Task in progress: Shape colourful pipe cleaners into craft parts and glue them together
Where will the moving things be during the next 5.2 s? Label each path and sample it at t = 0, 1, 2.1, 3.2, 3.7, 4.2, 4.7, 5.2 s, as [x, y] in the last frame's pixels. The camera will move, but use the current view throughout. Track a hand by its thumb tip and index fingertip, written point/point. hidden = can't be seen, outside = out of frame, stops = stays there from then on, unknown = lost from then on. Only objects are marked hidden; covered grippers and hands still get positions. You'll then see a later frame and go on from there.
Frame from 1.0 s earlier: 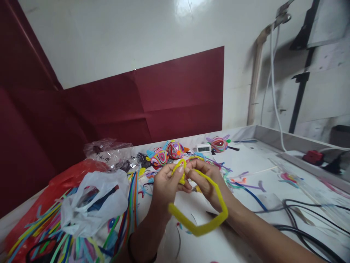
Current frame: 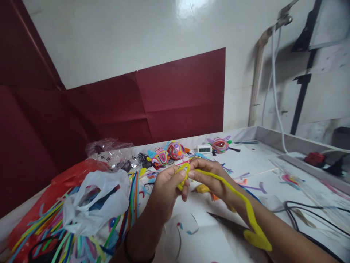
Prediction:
yellow pipe cleaner craft piece: [184, 175] [195, 185] [201, 189] [199, 188] [197, 187] [194, 185] stops
left hand: [188, 170]/[187, 178] [199, 182]/[196, 190] [201, 192]/[200, 199] [199, 192]/[198, 202] [198, 190]/[197, 201] [196, 188]/[195, 198] [195, 188]/[194, 199] [194, 184]/[193, 192]
right hand: [189, 173]/[189, 176] [201, 180]/[199, 183] [197, 179]/[199, 176] [198, 179]/[197, 181] [197, 180]/[196, 183] [200, 180]/[196, 185] [202, 181]/[199, 189] [198, 184]/[200, 192]

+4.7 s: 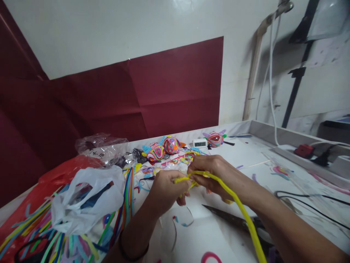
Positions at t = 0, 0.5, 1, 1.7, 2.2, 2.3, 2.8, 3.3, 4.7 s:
yellow pipe cleaner craft piece: [188, 179] [187, 181] [177, 170] [176, 166] [177, 170] [177, 170] [177, 168] [179, 170] [178, 180]
left hand: [190, 183]/[189, 193] [190, 179]/[189, 186] [178, 171]/[181, 177] [177, 167]/[181, 170] [180, 164]/[183, 170] [178, 163]/[183, 169] [177, 162]/[179, 164] [179, 162]/[181, 169] [181, 166]/[179, 177]
right hand: [198, 176]/[194, 184] [193, 178]/[195, 187] [187, 165]/[190, 174] [181, 166]/[186, 171] [182, 164]/[186, 171] [182, 164]/[186, 171] [183, 166]/[190, 174] [186, 169]/[188, 174] [183, 172]/[186, 175]

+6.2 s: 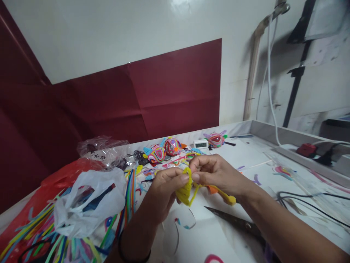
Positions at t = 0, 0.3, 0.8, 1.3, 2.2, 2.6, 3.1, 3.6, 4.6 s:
yellow pipe cleaner craft piece: [185, 187] [187, 190] [190, 193] [182, 175] [182, 176] [182, 174] stops
left hand: [189, 177]/[186, 188] [192, 177]/[189, 187] [195, 182]/[192, 191] [181, 170]/[184, 177] [179, 170]/[182, 181] [181, 167]/[183, 174] [180, 165]/[179, 163] [181, 167]/[179, 168] [181, 166]/[179, 167]
right hand: [189, 180]/[193, 178] [191, 180]/[193, 177] [190, 181]/[193, 174] [185, 170]/[185, 174] [182, 168]/[188, 176] [185, 166]/[185, 171] stops

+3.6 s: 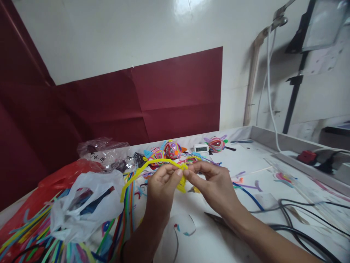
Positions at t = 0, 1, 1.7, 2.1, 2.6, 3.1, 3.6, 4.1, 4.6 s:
yellow pipe cleaner craft piece: [182, 178] [181, 177] [187, 185] [187, 187] [181, 180] [175, 175] [175, 176] [177, 173] [178, 176]
left hand: [182, 171]/[180, 171] [182, 170]/[180, 171] [193, 180]/[193, 183] [187, 179]/[188, 179] [180, 174]/[180, 174] [176, 173]/[181, 173] [176, 172]/[180, 171] [177, 171]/[176, 169] [178, 170]/[176, 169]
right hand: [184, 171]/[185, 173] [184, 170]/[185, 175] [186, 173]/[183, 175] [188, 171]/[186, 176] [188, 176]/[182, 177] [184, 172]/[188, 180] [182, 172]/[190, 180] [181, 170]/[186, 177] [180, 170]/[183, 175]

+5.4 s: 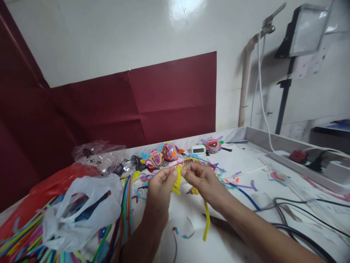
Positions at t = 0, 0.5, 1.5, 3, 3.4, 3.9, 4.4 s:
yellow pipe cleaner craft piece: [177, 179] [176, 180] [178, 182] [181, 187] [178, 183] [180, 183] [181, 183]
left hand: [179, 171]/[179, 172] [177, 171]/[180, 172] [181, 172]/[183, 174] [185, 177]/[184, 185] [178, 174]/[180, 176] [180, 175]/[179, 177] [181, 174]/[179, 176]
right hand: [179, 172]/[183, 178] [180, 170]/[182, 178] [181, 171]/[183, 175] [185, 176]/[189, 175] [179, 173]/[182, 177] [181, 174]/[181, 176] [184, 173]/[185, 178]

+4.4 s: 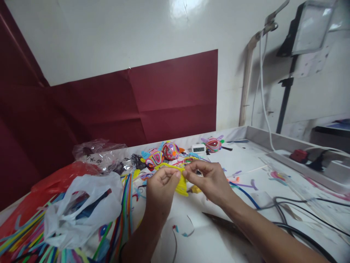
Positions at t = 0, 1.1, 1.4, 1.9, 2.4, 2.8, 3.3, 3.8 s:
left hand: [181, 173]/[179, 174] [179, 171]/[180, 170] [180, 171]/[179, 171] [181, 172]/[181, 173] [181, 171]/[178, 172] [176, 171]/[178, 171] [191, 186]/[184, 172] [189, 184]/[182, 171]
right hand: [184, 172]/[185, 177] [183, 170]/[186, 176] [184, 169]/[186, 174] [181, 172]/[185, 177] [189, 161]/[192, 165] [234, 195]/[241, 206] [279, 253]/[256, 235] unknown

